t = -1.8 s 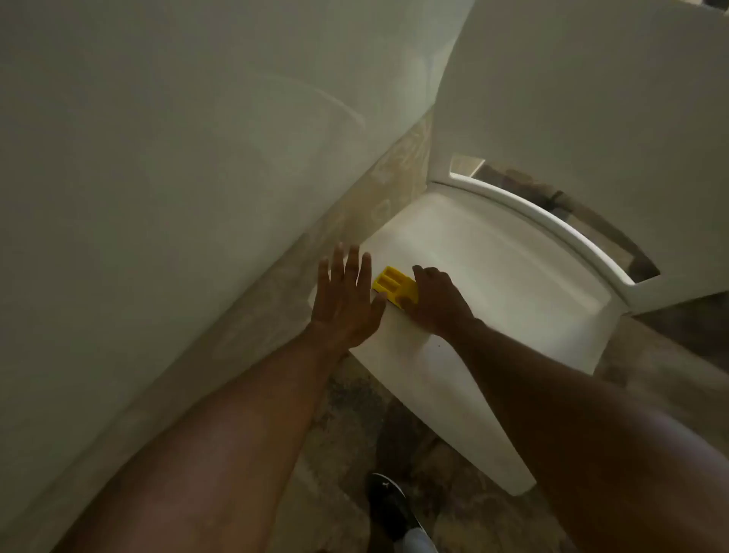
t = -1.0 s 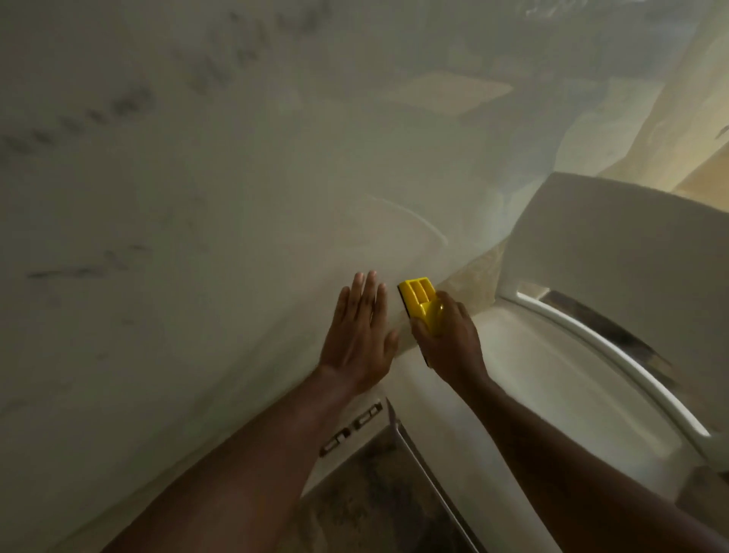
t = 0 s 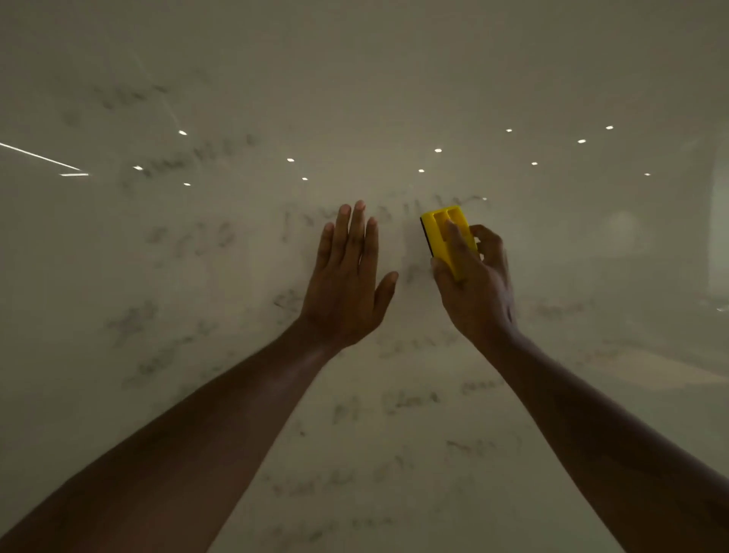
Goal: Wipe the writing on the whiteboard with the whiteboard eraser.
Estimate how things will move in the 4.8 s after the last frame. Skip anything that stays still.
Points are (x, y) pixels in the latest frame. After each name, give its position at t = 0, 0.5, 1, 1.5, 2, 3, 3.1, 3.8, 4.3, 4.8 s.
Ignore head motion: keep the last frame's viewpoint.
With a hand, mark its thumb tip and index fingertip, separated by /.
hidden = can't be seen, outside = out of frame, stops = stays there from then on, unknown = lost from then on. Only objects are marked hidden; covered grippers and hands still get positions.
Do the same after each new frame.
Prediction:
yellow whiteboard eraser: (453, 247) (316, 140) (239, 63) (108, 22) (242, 98) (168, 252) (210, 201) (414, 169) (492, 185) (464, 225)
left hand: (390, 270)/(365, 221) (187, 192)/(147, 138) (74, 197)/(48, 158) (67, 201)/(38, 163) (62, 203)/(36, 167) (59, 210)/(43, 173) (73, 207)/(58, 173) (207, 184)/(196, 149) (262, 183)/(248, 145) (268, 185)/(250, 147)
right hand: (436, 264)/(452, 220) (302, 157)/(304, 112) (229, 78)/(228, 37) (101, 48)/(81, 5) (235, 122)/(222, 73) (186, 270)/(149, 246) (230, 214)/(202, 178) (400, 184)/(415, 146) (482, 201)/(499, 166) (459, 248)/(454, 215)

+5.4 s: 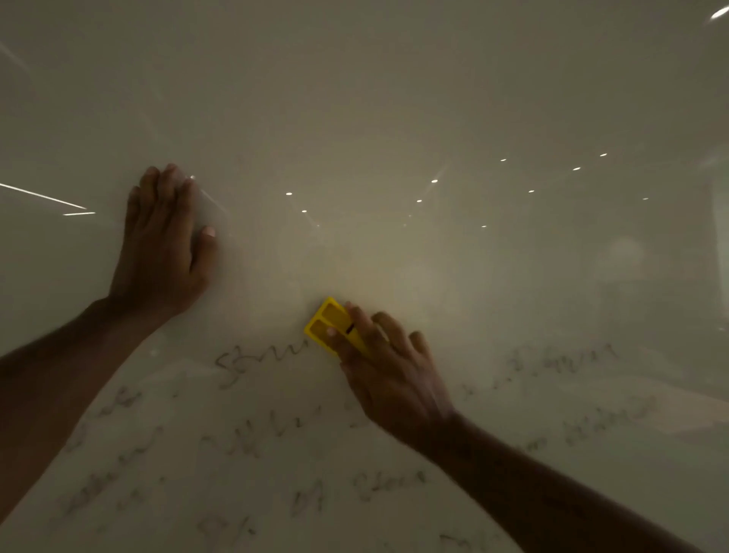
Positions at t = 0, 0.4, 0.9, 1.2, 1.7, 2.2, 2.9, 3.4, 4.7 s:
yellow whiteboard eraser: (343, 335) (322, 286) (280, 282) (100, 462) (26, 394) (15, 356) (51, 518) (132, 454) (368, 379)
left hand: (204, 228)/(184, 183) (129, 265)/(108, 219) outside outside outside outside outside (1, 387)/outside (230, 336)/(225, 294)
right hand: (349, 362)/(330, 323) (314, 322)/(308, 273) (259, 318)/(266, 272) (123, 485)/(63, 469) (35, 442)/outside (40, 388)/outside (76, 542)/(30, 533) (155, 484)/(98, 458) (362, 430)/(344, 391)

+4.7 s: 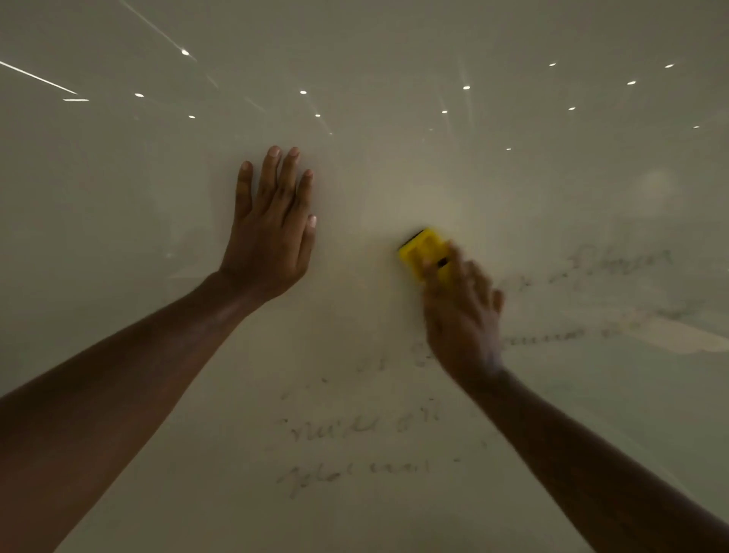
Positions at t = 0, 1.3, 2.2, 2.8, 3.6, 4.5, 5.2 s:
yellow whiteboard eraser: (435, 263) (575, 287) (651, 304) (598, 318) (499, 299) (269, 338) (297, 417)
left hand: (307, 212)/(302, 169) (447, 194)/(437, 154) (511, 213)/(509, 176) (498, 219)/(495, 181) (294, 256)/(289, 210) (178, 277)/(166, 238) (202, 309)/(183, 269)
right hand: (423, 308)/(413, 271) (564, 315)/(570, 280) (655, 325)/(669, 297) (601, 338)/(618, 307) (485, 326)/(495, 293) (290, 367)/(252, 340) (318, 449)/(280, 432)

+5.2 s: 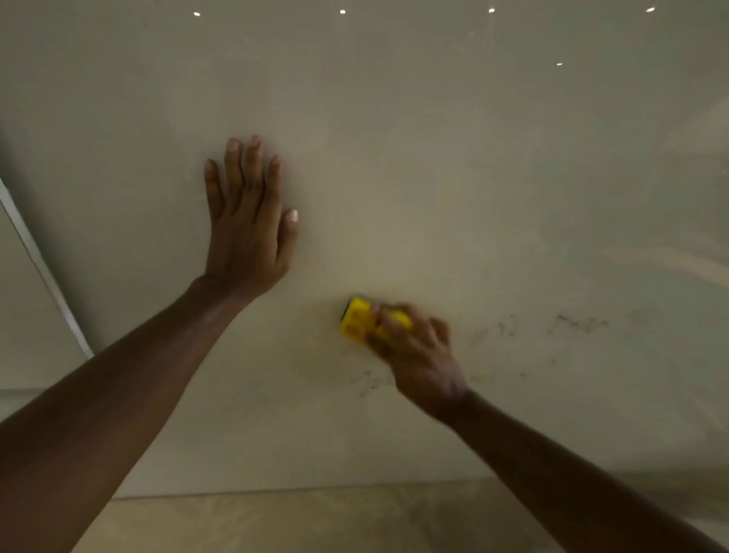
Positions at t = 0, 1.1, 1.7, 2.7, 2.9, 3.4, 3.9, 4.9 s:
yellow whiteboard eraser: (375, 324) (429, 324) (459, 317) (523, 366) (512, 366) (481, 405) (486, 334) (661, 310)
left hand: (287, 206)/(266, 159) (342, 300)/(325, 263) (427, 321)/(447, 295) (487, 374)/(500, 350) (479, 377)/(491, 353) (457, 416)/(457, 393) (462, 352)/(464, 324) (503, 244)/(501, 207)
right hand: (394, 354)/(361, 336) (446, 343)/(416, 328) (498, 315)/(489, 281) (549, 250)/(525, 234) (551, 251)/(525, 235) (548, 249)/(522, 235) (553, 252)/(526, 236) (645, 331)/(689, 315)

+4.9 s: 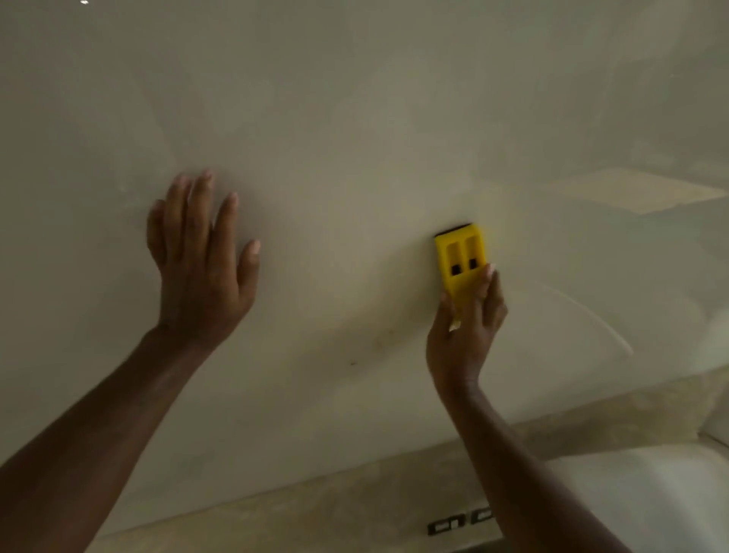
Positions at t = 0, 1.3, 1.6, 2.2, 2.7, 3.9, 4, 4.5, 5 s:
yellow whiteboard eraser: (465, 270) (432, 237) (393, 262) (300, 217) (225, 141) hidden hidden outside outside
left hand: (243, 240)/(219, 199) (148, 225)/(103, 177) outside outside outside outside outside outside outside
right hand: (452, 297)/(491, 271) (441, 265)/(474, 232) (387, 295)/(411, 259) (300, 254)/(325, 215) (232, 173)/(252, 114) unknown

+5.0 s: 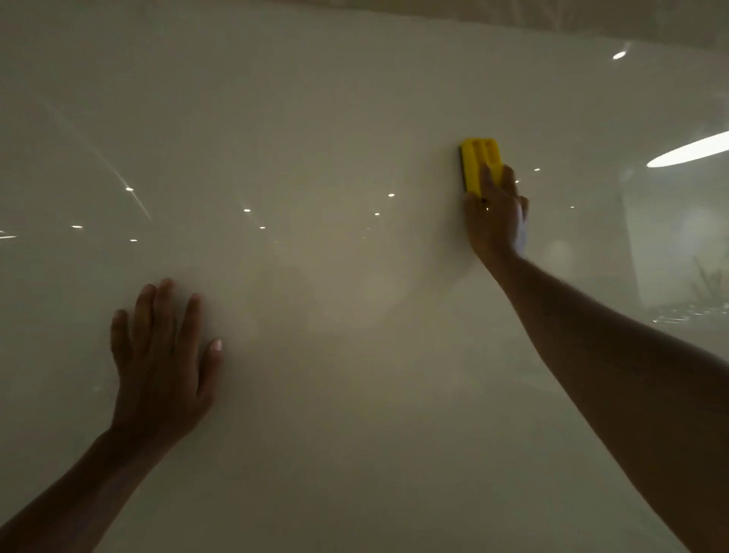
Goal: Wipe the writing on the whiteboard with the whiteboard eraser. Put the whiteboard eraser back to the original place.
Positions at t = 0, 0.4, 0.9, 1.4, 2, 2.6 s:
yellow whiteboard eraser: (483, 172) (478, 280) (584, 328) (620, 505) outside outside
left hand: (210, 339)/(188, 300) (297, 322)/(274, 283) (370, 339)/(359, 294) (500, 469)/(479, 425) outside outside
right hand: (472, 195)/(485, 163) (478, 314)/(481, 281) (562, 363)/(584, 334) outside/(626, 504) outside outside

